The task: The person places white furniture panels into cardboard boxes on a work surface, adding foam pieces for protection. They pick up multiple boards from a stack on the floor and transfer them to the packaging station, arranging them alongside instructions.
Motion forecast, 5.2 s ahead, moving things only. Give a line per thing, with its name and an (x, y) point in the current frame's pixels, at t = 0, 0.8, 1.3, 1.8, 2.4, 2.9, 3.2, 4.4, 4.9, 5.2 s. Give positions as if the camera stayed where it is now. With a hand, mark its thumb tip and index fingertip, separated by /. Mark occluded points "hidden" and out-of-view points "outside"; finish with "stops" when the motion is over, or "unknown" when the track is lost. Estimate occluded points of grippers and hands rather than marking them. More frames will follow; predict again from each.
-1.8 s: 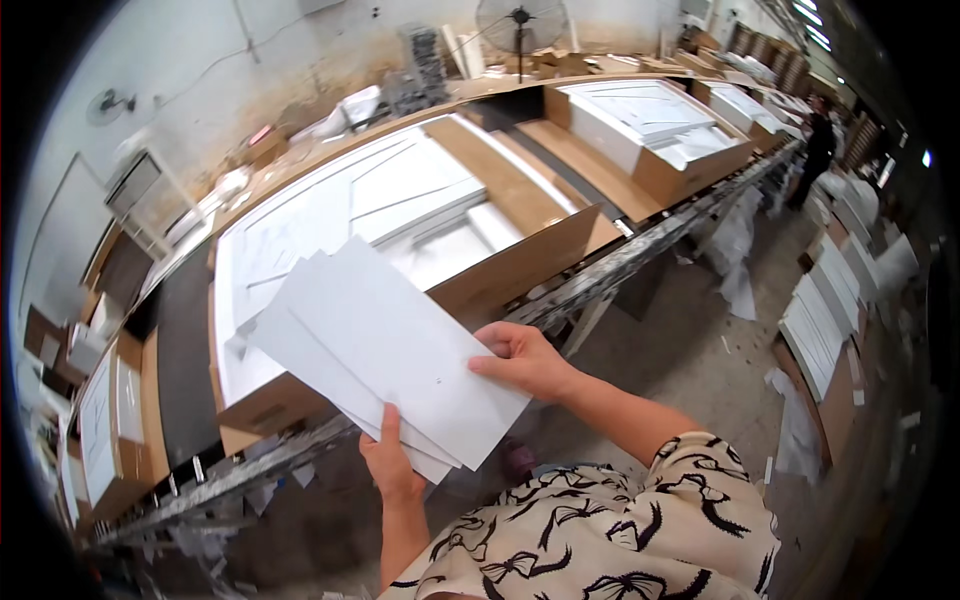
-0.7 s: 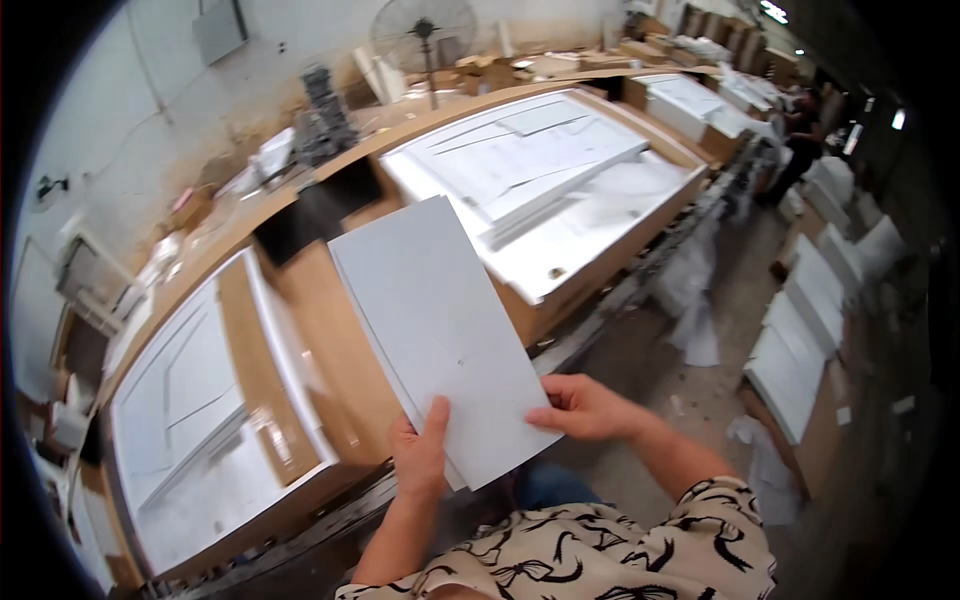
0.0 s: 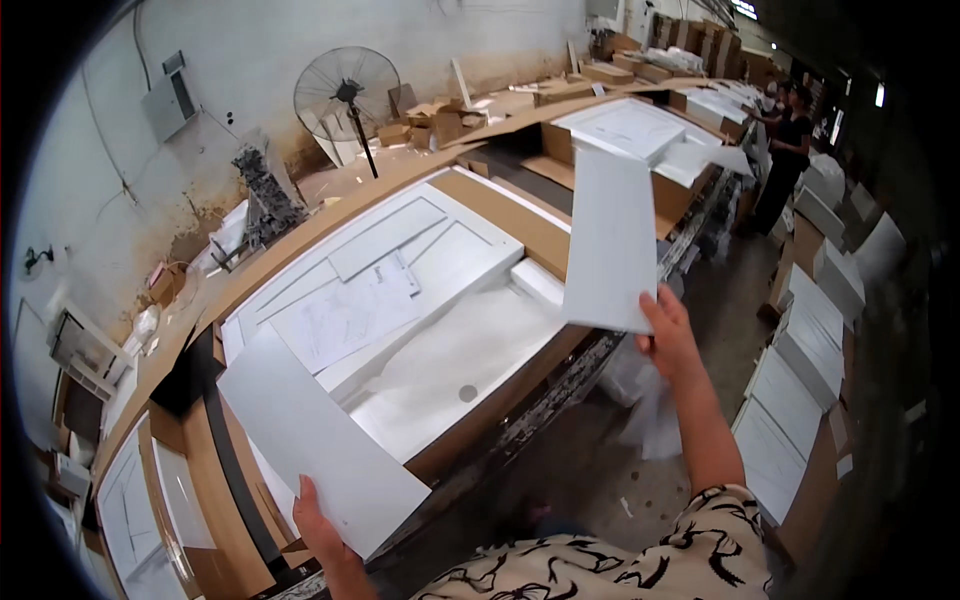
thin white rectangular panel: (612, 240) (627, 124) hidden hidden hidden hidden hidden hidden hidden hidden
thin white rectangular panel: (315, 435) (386, 516) outside outside hidden hidden hidden hidden hidden hidden
left hand: (299, 477)/(316, 458) (403, 550)/(396, 526) outside outside outside unknown
right hand: (644, 291)/(634, 292) (600, 160)/(598, 164) (505, 521)/(491, 528) outside outside unknown

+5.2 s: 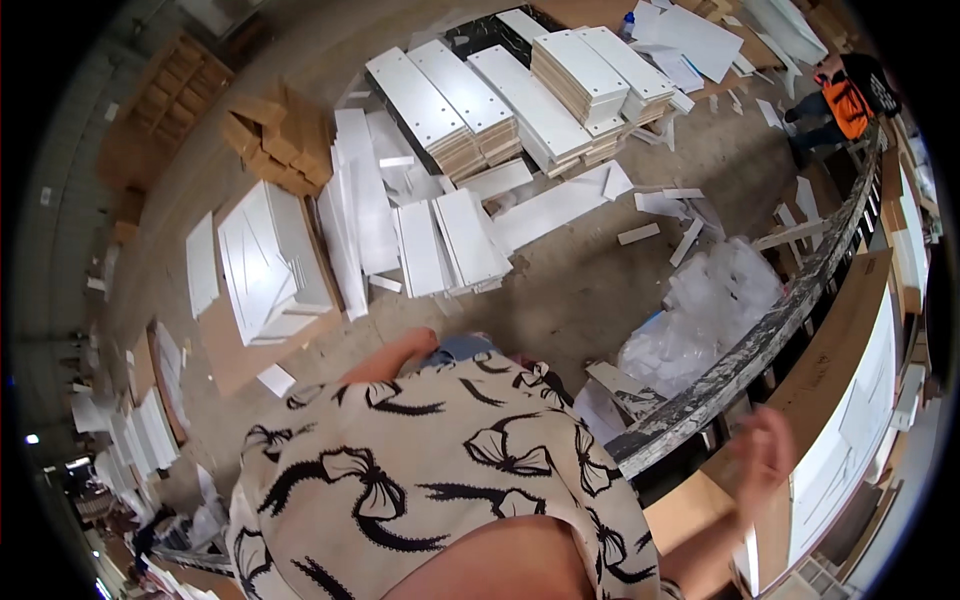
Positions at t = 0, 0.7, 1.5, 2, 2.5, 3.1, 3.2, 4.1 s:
long white boards with small holes: (528, 100) (528, 100) (550, 106) (539, 100) (501, 105) (492, 124) (501, 128) (488, 102)
left hand: (440, 344)/(434, 341) (497, 279)/(491, 272) (569, 166)/(559, 167) (555, 137)/(552, 154) (507, 117)/(488, 125) (500, 173)/(488, 182) (505, 172)/(501, 188) (581, 107)/(577, 121)
right hand: (765, 428)/(768, 408) (630, 358)/(634, 357) (599, 159)/(606, 150) (583, 148)/(590, 157) (528, 105)/(540, 115) (522, 140)/(534, 143) (532, 148)/(544, 149) (654, 95)/(667, 85)

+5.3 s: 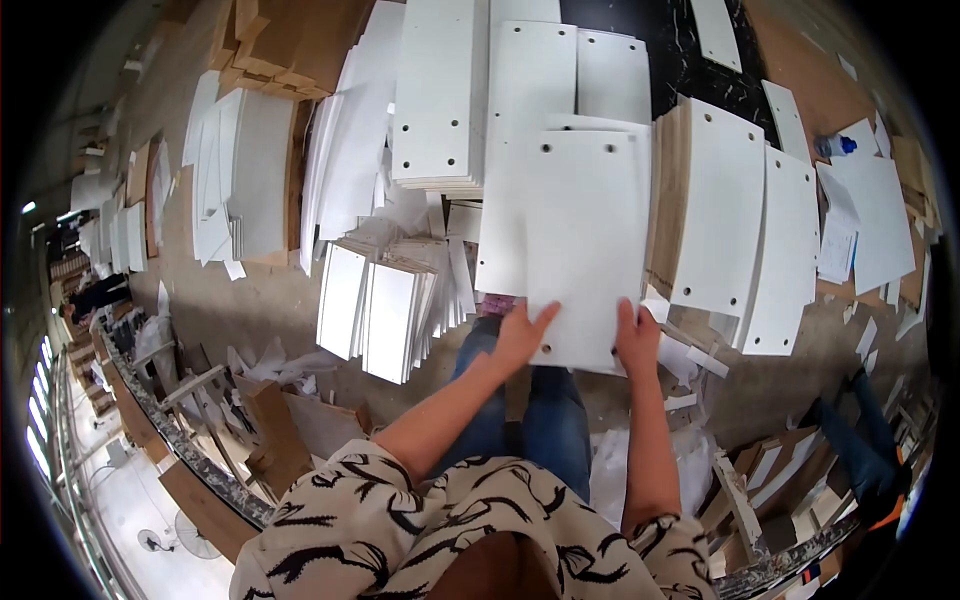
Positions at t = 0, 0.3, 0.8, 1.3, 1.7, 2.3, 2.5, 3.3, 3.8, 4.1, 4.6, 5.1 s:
long white boards with small holes: (522, 105) (522, 105) (537, 89) (530, 106) (524, 79) (524, 79) (524, 79) (524, 79) (534, 81) (542, 134) (578, 191) (471, 277)
short white boards with corner holes: (582, 247) (521, 200) (528, 210) (512, 220) (492, 215) (492, 215) (492, 215) (492, 215) (493, 185) (503, 235) (494, 299) (387, 458)
narrow white grooved boards: (342, 300) (342, 300) (342, 300) (342, 300) (342, 300) (371, 335) (344, 306) (507, 249) (542, 225) (535, 292) (524, 349) (440, 469)
left hand: (557, 306)/(540, 300) (501, 271)/(470, 258) (521, 276)/(508, 269) (513, 272)/(504, 268) (401, 357)/(397, 360) (381, 384)/(385, 383) (343, 353)/(350, 352) (514, 319)/(503, 307) (540, 281)/(530, 277) (524, 349)/(517, 336) (490, 397)/(494, 381) (392, 532)/(394, 505)
right hand: (620, 302)/(625, 323) (557, 252)/(577, 257) (561, 254)/(572, 261) (553, 253)/(562, 261) (529, 263)/(550, 244) (389, 305)/(389, 269) (359, 274)/(354, 245) (551, 185)/(553, 164) (560, 161)/(559, 133) (570, 121)/(575, 97) (585, 119)/(617, 111) (459, 170)/(485, 178)

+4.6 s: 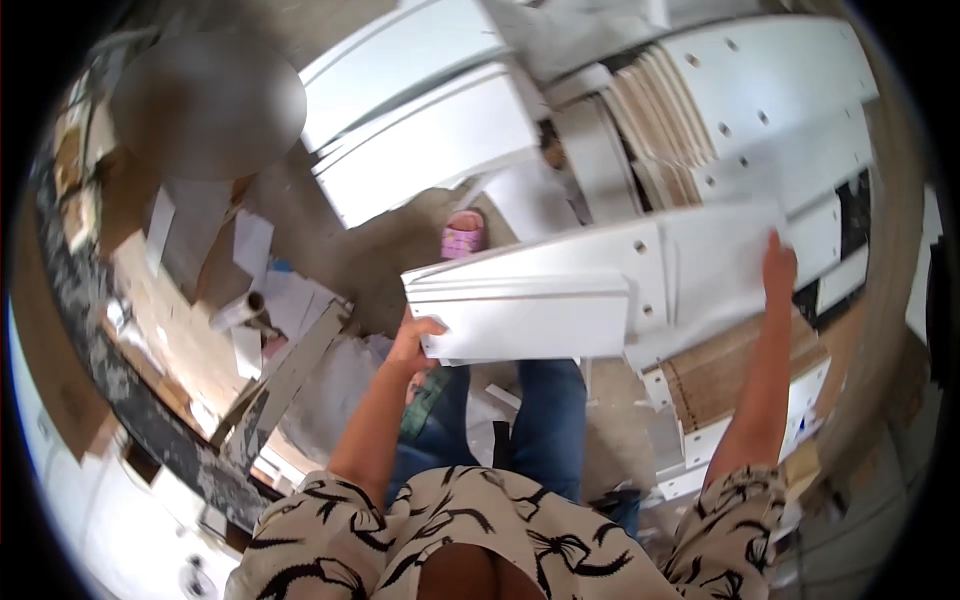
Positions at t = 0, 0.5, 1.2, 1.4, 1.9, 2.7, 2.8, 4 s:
long white boards with small holes: (705, 262) (698, 388) hidden hidden hidden hidden hidden hidden
short white boards with corner holes: (562, 262) (314, 430) (91, 473) (64, 456) hidden (57, 417) (59, 416) (69, 420)
narrow white grooved boards: (519, 322) (351, 397) (136, 353) (102, 355) (99, 405) (86, 387) (89, 384) (116, 402)
left hand: (431, 329)/(439, 305) (232, 469)/(235, 405) (139, 521)/(143, 488) (108, 513)/(126, 492) (103, 538)/(117, 524) (83, 473)/(94, 459) (84, 470)/(95, 457) (103, 461)/(108, 476)
right hand: (761, 229)/(771, 250) (817, 268)/(787, 269) unknown

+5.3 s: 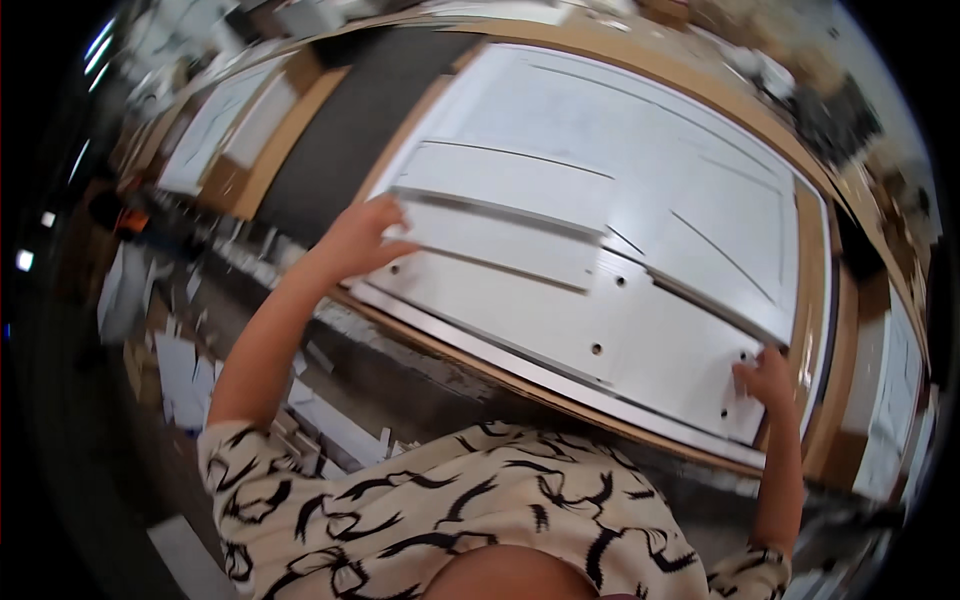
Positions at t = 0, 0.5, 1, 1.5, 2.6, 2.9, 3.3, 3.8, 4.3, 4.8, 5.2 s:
long white boards with small holes: (682, 352) (639, 342) (639, 342) hidden hidden hidden hidden hidden hidden hidden hidden
short white boards with corner holes: (495, 307) (495, 307) (495, 307) (495, 307) (495, 307) (495, 307) (462, 263) (437, 306) hidden hidden hidden
narrow white grooved boards: (502, 202) (518, 215) (498, 299) (646, 327) (654, 345) (666, 350) (656, 340) (678, 315) hidden hidden hidden
clear plastic bag of foam pieces: hidden hidden hidden hidden hidden hidden hidden hidden (377, 286) (377, 286) (415, 245)
left hand: (410, 248)/(399, 230) (462, 243)/(468, 177) (424, 305)/(421, 228) (527, 297)/(527, 288) (594, 374)/(637, 290) (607, 371)/(630, 307) (569, 297)/(575, 259) (541, 453)/(535, 450) (372, 448)/(368, 442) (318, 434)/(317, 438) (305, 369)/(307, 369)
right hand: (738, 368)/(757, 362) (565, 234)/(569, 164) (509, 355)/(475, 266) (702, 392)/(682, 301) (687, 396)/(677, 322) (685, 392)/(686, 326) (688, 352)/(694, 332) (727, 334)/(737, 332) (335, 380)/(329, 368) (327, 296)/(332, 287) (418, 254)/(426, 244)

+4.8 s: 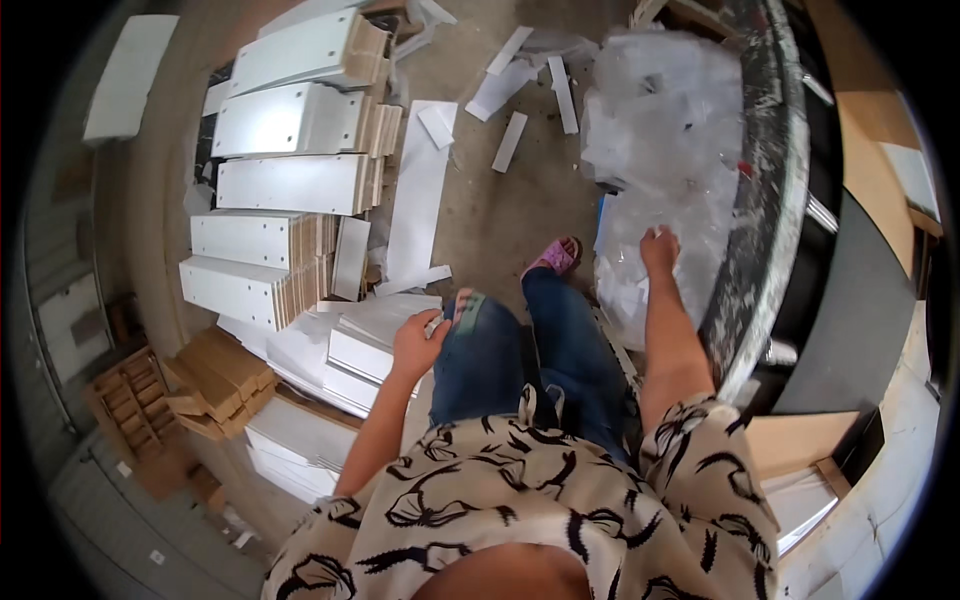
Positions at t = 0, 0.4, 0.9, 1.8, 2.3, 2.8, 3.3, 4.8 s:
clear plastic bag of foam pieces: (663, 255) (693, 295) (667, 288) (665, 314) (663, 295) (670, 292) (666, 295) hidden
left hand: (446, 325)/(436, 311) (542, 256)/(539, 245) (522, 128)/(521, 123) (642, 137)/(637, 134) (672, 105)/(673, 99) (673, 114)/(671, 113) (525, 169)/(529, 173) (812, 379)/(852, 331)
right hand: (649, 229)/(659, 227) (688, 324)/(696, 325) (689, 295)/(680, 299) (728, 317)/(734, 327) (715, 312)/(721, 317) (683, 316)/(682, 320) (675, 335)/(672, 330) outside

